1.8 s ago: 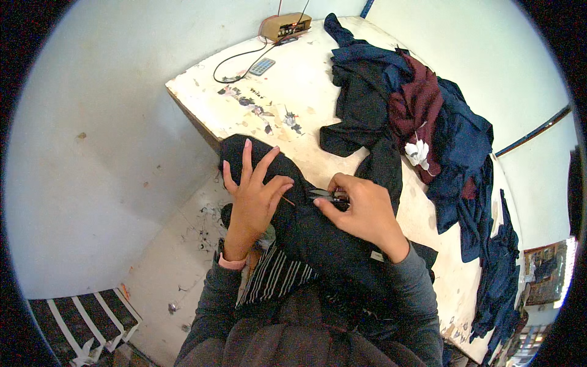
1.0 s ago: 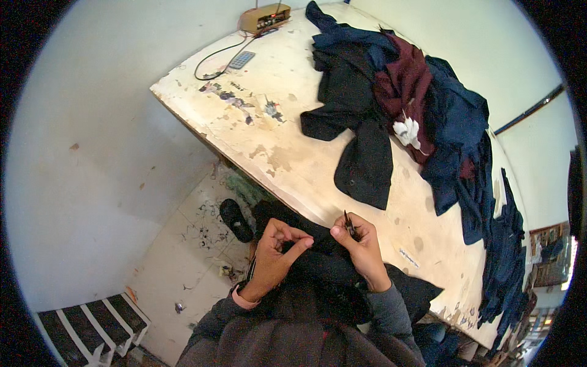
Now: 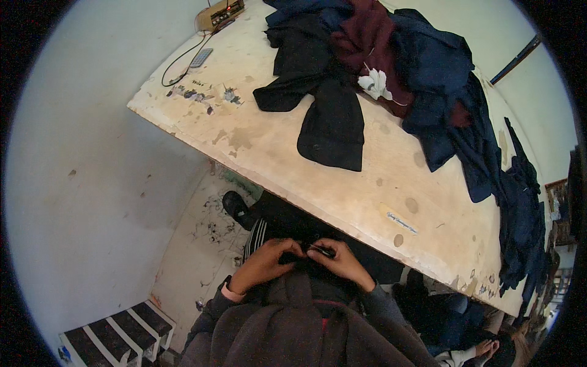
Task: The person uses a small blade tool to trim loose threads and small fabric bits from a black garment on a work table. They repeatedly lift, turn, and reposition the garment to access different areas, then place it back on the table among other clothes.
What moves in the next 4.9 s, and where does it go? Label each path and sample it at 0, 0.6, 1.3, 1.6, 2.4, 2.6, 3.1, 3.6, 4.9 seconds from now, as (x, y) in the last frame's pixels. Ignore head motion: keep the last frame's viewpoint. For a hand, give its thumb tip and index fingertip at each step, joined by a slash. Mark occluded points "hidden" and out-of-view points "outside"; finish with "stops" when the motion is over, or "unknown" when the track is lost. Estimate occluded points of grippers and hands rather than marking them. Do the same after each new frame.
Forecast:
black garment with white tags: (307, 240) (345, 252) (351, 254) (352, 255) (350, 257) (353, 254) (353, 244) (360, 260) (354, 216)
small black thread snips: (322, 250) (378, 232) (385, 218) (379, 222) (362, 226) (374, 218) (406, 221) (386, 229) (424, 178)
left hand: (296, 265)/(298, 247) (339, 232)/(319, 202) (339, 234)/(322, 200) (341, 233)/(324, 199) (341, 232)/(323, 199) (340, 230)/(321, 197) (325, 215)/(300, 184) (353, 249)/(366, 234) (300, 208)/(310, 201)
right hand: (309, 253)/(308, 249) (361, 233)/(369, 224) (363, 222)/(367, 214) (356, 218)/(357, 212) (348, 231)/(352, 216) (359, 221)/(366, 209) (384, 214)/(381, 214) (378, 221)/(380, 217) (400, 178)/(399, 183)

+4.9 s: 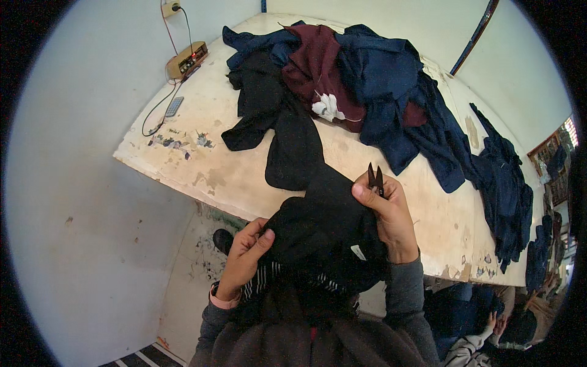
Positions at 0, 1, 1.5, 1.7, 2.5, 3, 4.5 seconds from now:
black garment with white tags: (319, 229) (309, 251) (307, 251) (305, 252) (288, 235) (295, 248) (328, 256)
small black thread snips: (376, 182) (312, 228) (312, 227) (313, 224) (337, 246) (349, 257) (362, 218)
left hand: (272, 230)/(281, 223) (291, 234)/(299, 220) (295, 232)/(298, 216) (296, 233)/(299, 217) (210, 227)/(214, 210) (232, 247)/(220, 213) (315, 247)/(295, 225)
right hand: (352, 187)/(354, 192) (315, 233)/(319, 216) (313, 233)/(317, 215) (316, 232)/(320, 217) (351, 247)/(345, 254) (354, 241)/(355, 235) (333, 228)/(336, 216)

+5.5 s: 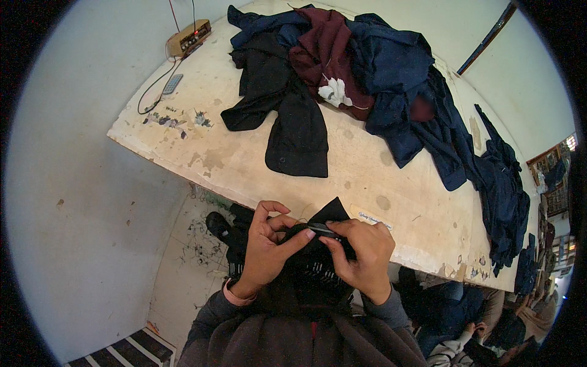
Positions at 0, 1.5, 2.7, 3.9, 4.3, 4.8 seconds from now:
black garment with white tags: (316, 243) (310, 266) (309, 260) (305, 254) (270, 230) (276, 234)
small black thread snips: (324, 231) (335, 255) (349, 253) (343, 240) (403, 210) (329, 249)
left hand: (308, 232)/(287, 208) (298, 254)/(270, 244) (296, 239)/(260, 228) (293, 239)/(261, 225) (146, 198)/(139, 197) (244, 251)/(234, 232)
right hand: (324, 237)/(330, 227) (320, 261)/(321, 250) (333, 255)/(340, 240) (316, 248)/(320, 227) (390, 205)/(383, 210) (326, 252)/(322, 243)

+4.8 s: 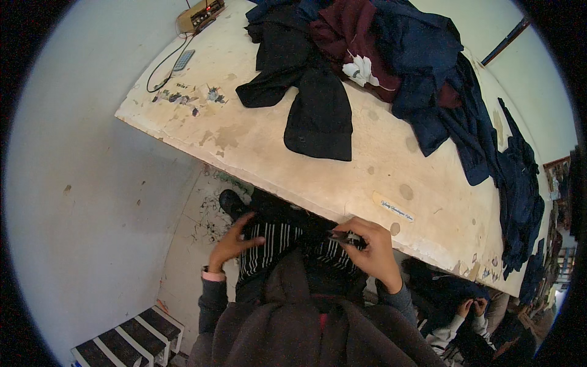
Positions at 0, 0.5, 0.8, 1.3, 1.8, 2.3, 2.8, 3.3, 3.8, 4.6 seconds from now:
black garment with white tags: (292, 218) (277, 223) (202, 270) (210, 91) (341, 77) (319, 122) (335, 121) (351, 127) (339, 138) (403, 146)
small black thread snips: (347, 238) (327, 246) hidden hidden hidden hidden (402, 187) (444, 53) (421, 156) (544, 131)
left hand: (256, 232)/(247, 212) (259, 239)/(262, 230) (140, 267)/(141, 260) unknown
right hand: (344, 240)/(340, 231) (313, 260)/(316, 229) (271, 249)/(250, 207) (387, 9)/outside (515, 171)/(521, 155) (460, 201)/(462, 198) (412, 194)/(411, 174) (445, 55)/(443, 38) (401, 170)/(405, 158) (543, 134)/(553, 120)

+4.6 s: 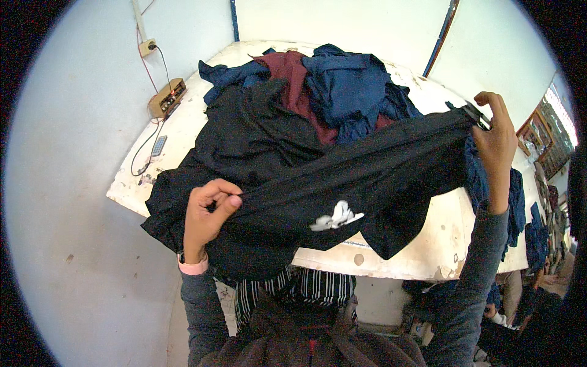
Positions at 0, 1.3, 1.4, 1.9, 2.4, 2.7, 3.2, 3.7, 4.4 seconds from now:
black garment with white tags: (307, 197) (299, 197) (304, 194) (304, 204) (290, 207) (281, 203) (281, 203) (281, 203) (293, 200)
small black thread snips: (475, 116) (479, 150) (481, 151) (482, 164) (436, 168) (412, 178) (312, 245) (318, 233) (383, 201)
left hand: (242, 198)/(237, 196) (275, 200)/(266, 197) (312, 211)/(296, 208) (273, 202)/(277, 202) (187, 232)/(187, 230) (198, 234)/(208, 234) (201, 245)/(212, 245) (164, 269)/(178, 267) (322, 250)/(315, 228)
right hand: (476, 119)/(480, 99) (460, 151)/(465, 153) (462, 152)/(467, 154) (463, 163)/(466, 163) (429, 174)/(430, 161) (413, 182)/(413, 169) (314, 253)/(321, 241) (320, 238)/(329, 227) (389, 201)/(383, 184)

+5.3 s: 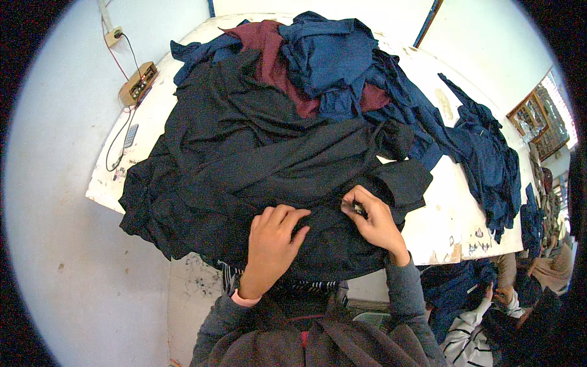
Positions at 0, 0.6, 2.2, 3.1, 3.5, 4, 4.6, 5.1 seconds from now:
black garment with white tags: (271, 183) (269, 187) (267, 193) (255, 205) (255, 191) (242, 197) stops
small black thread snips: (356, 209) (350, 215) (344, 210) (405, 178) (383, 192) (333, 224) (333, 226) (318, 234)
left hand: (307, 229)/(306, 213) (294, 207)/(299, 202) (306, 231)/(315, 201) (139, 222)/(115, 198) (202, 222)/(193, 201) (282, 227)/(290, 223) (298, 243)/(303, 239) (282, 235)/(290, 236)
right hand: (349, 213)/(346, 201) (344, 222)/(352, 208) (331, 213)/(349, 200) (387, 183)/(389, 179) (351, 194)/(349, 188) (306, 228)/(307, 220) (307, 228)/(313, 226) (306, 242)/(314, 226)

